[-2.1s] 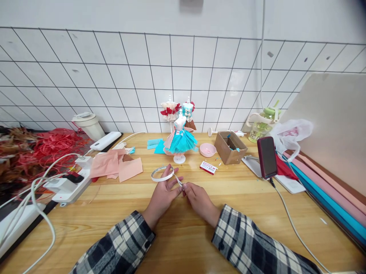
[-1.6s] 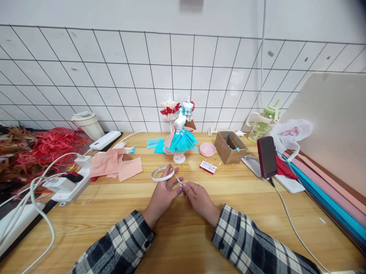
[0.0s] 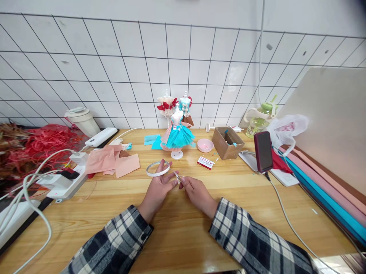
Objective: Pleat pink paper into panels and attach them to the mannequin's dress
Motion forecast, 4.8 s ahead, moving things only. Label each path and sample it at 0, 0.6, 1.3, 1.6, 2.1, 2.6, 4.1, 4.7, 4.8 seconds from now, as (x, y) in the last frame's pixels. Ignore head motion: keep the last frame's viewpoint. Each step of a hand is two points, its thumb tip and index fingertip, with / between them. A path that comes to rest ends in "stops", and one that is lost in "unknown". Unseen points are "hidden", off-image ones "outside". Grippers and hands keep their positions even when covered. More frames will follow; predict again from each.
small black thread snips: hidden (190, 180) (188, 181) (189, 181) (189, 178) hidden hidden (188, 173) (195, 170)
left hand: (178, 179)/(164, 158) (185, 184)/(168, 159) (181, 180)/(165, 159) (180, 180)/(165, 160) (182, 183)/(166, 162) (175, 177)/(161, 159) (180, 180)/(163, 159) stops
right hand: (182, 178)/(180, 189) (180, 183)/(179, 182) (182, 184)/(180, 184) (181, 185)/(179, 183) (183, 182)/(181, 178) (183, 179)/(183, 191) (180, 181)/(179, 190) (187, 175)/(186, 180) (189, 172)/(188, 171)

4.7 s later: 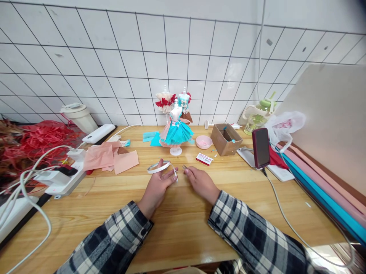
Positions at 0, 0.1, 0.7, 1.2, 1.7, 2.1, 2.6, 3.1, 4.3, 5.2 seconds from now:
white double-sided tape roll: (158, 167) (158, 167) (161, 167) (157, 166) (159, 167) (159, 168) (160, 168) (160, 168) (161, 168) (166, 169)
small black thread snips: (186, 169) (194, 166) (193, 169) hidden hidden hidden hidden hidden hidden (189, 173)
left hand: (178, 176)/(165, 157) (178, 176)/(164, 157) (180, 178)/(168, 159) (177, 175)/(160, 156) (179, 175)/(160, 156) (179, 176)/(162, 156) (181, 176)/(163, 157) (182, 177)/(163, 157) (181, 177)/(165, 158) (184, 183)/(166, 160)
right hand: (186, 171)/(185, 176) (188, 168)/(187, 167) (185, 172)/(186, 166) (180, 177)/(180, 186) (180, 176)/(179, 185) (181, 176)/(179, 184) (181, 175)/(180, 184) (180, 176)/(180, 184) (181, 175)/(179, 183) (183, 175)/(182, 176)

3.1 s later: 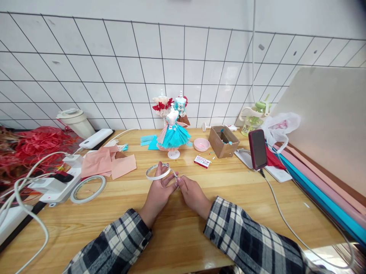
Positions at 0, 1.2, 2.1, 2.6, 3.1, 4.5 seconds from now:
right hand: (178, 179)/(178, 188) (178, 179)/(177, 187) (181, 179)/(180, 180) (178, 181)/(177, 181) (180, 180)/(179, 173) (176, 181)/(178, 190)

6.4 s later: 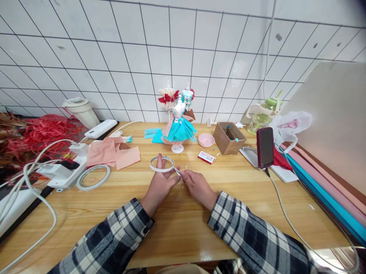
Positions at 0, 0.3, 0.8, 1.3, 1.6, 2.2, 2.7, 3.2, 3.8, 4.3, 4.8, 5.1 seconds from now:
white double-sided tape roll: (162, 164) (163, 165) (163, 165) (163, 164) (164, 164) (166, 165) (170, 166) (168, 167) (168, 166) (160, 162) stops
small black thread snips: hidden hidden hidden hidden hidden (202, 162) (192, 170) (192, 171) (191, 170) hidden hidden hidden
left hand: (182, 175)/(157, 154) (182, 176)/(158, 153) (182, 175)/(158, 154) (182, 175)/(158, 154) (183, 175)/(160, 155) (183, 178)/(163, 154) (186, 184)/(164, 154) (183, 177)/(164, 155) (184, 177)/(164, 155) (176, 171)/(156, 152) stops
right hand: (181, 173)/(183, 183) (181, 174)/(183, 183) (181, 173)/(184, 183) (180, 174)/(184, 183) (180, 173)/(182, 183) (199, 166)/(198, 164) (184, 174)/(184, 174) (183, 176)/(186, 174) (184, 176)/(185, 174) (183, 174)/(184, 184) stops

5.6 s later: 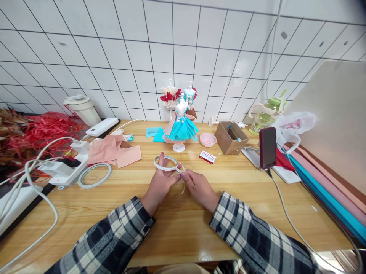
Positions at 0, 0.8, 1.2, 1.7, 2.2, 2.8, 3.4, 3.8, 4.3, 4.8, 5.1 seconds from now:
small black thread snips: hidden hidden (192, 175) (194, 170) (193, 174) (191, 174) (190, 176) (196, 168) hidden hidden hidden
right hand: (182, 174)/(183, 182) (181, 174)/(185, 184) (183, 181)/(187, 170) (187, 170)/(185, 168) (183, 176)/(181, 177) (185, 176)/(179, 173) (186, 178)/(178, 172) (192, 167)/(189, 164) (184, 174)/(185, 182) stops

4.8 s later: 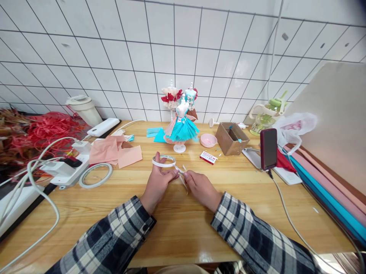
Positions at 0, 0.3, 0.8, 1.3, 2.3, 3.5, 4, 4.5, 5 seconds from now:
left hand: (179, 170)/(159, 151) (180, 171)/(159, 151) (182, 174)/(153, 152) (183, 175)/(155, 152) (181, 173)/(152, 152) (181, 173)/(153, 152) (184, 175)/(157, 153) stops
right hand: (185, 174)/(185, 183) (185, 174)/(185, 183) (183, 175)/(184, 182) (182, 177)/(183, 183) (198, 165)/(195, 164) (186, 173)/(189, 184) stops

